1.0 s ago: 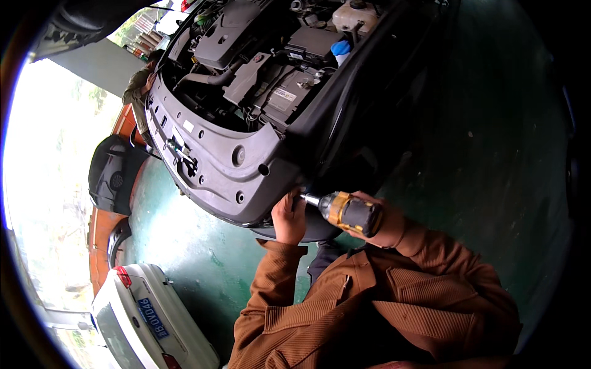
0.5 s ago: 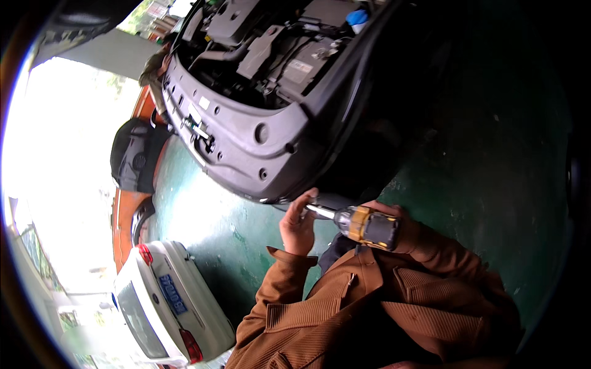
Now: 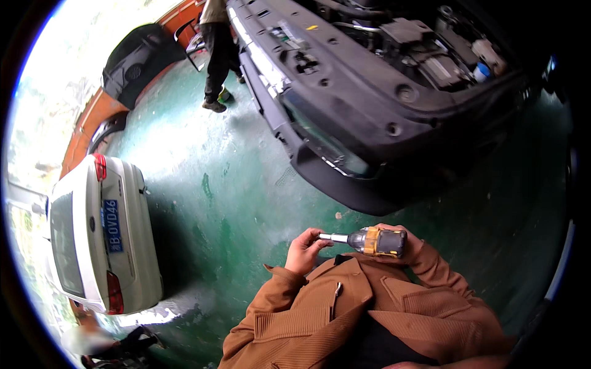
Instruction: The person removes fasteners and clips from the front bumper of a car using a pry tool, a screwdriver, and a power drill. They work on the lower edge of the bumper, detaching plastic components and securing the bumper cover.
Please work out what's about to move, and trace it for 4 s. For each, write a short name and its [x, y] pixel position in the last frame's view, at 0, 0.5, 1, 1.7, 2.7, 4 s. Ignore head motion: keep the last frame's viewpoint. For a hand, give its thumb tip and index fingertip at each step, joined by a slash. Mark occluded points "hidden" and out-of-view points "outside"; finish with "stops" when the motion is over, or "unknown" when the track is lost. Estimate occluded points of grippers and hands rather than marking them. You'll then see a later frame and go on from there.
yellow and black power drill: [374, 242] [264, 235] [222, 185] [180, 144] [173, 91] [170, 119]
left hand: [325, 243]/[325, 236] [224, 239]/[230, 232] [189, 204]/[194, 202] [160, 156]/[163, 154] [170, 103]/[173, 103] [163, 120]/[176, 116]
right hand: [371, 263]/[365, 238] [264, 246]/[254, 228] [218, 194]/[213, 178] [176, 150]/[179, 140] [171, 94]/[178, 85] [166, 122]/[175, 117]

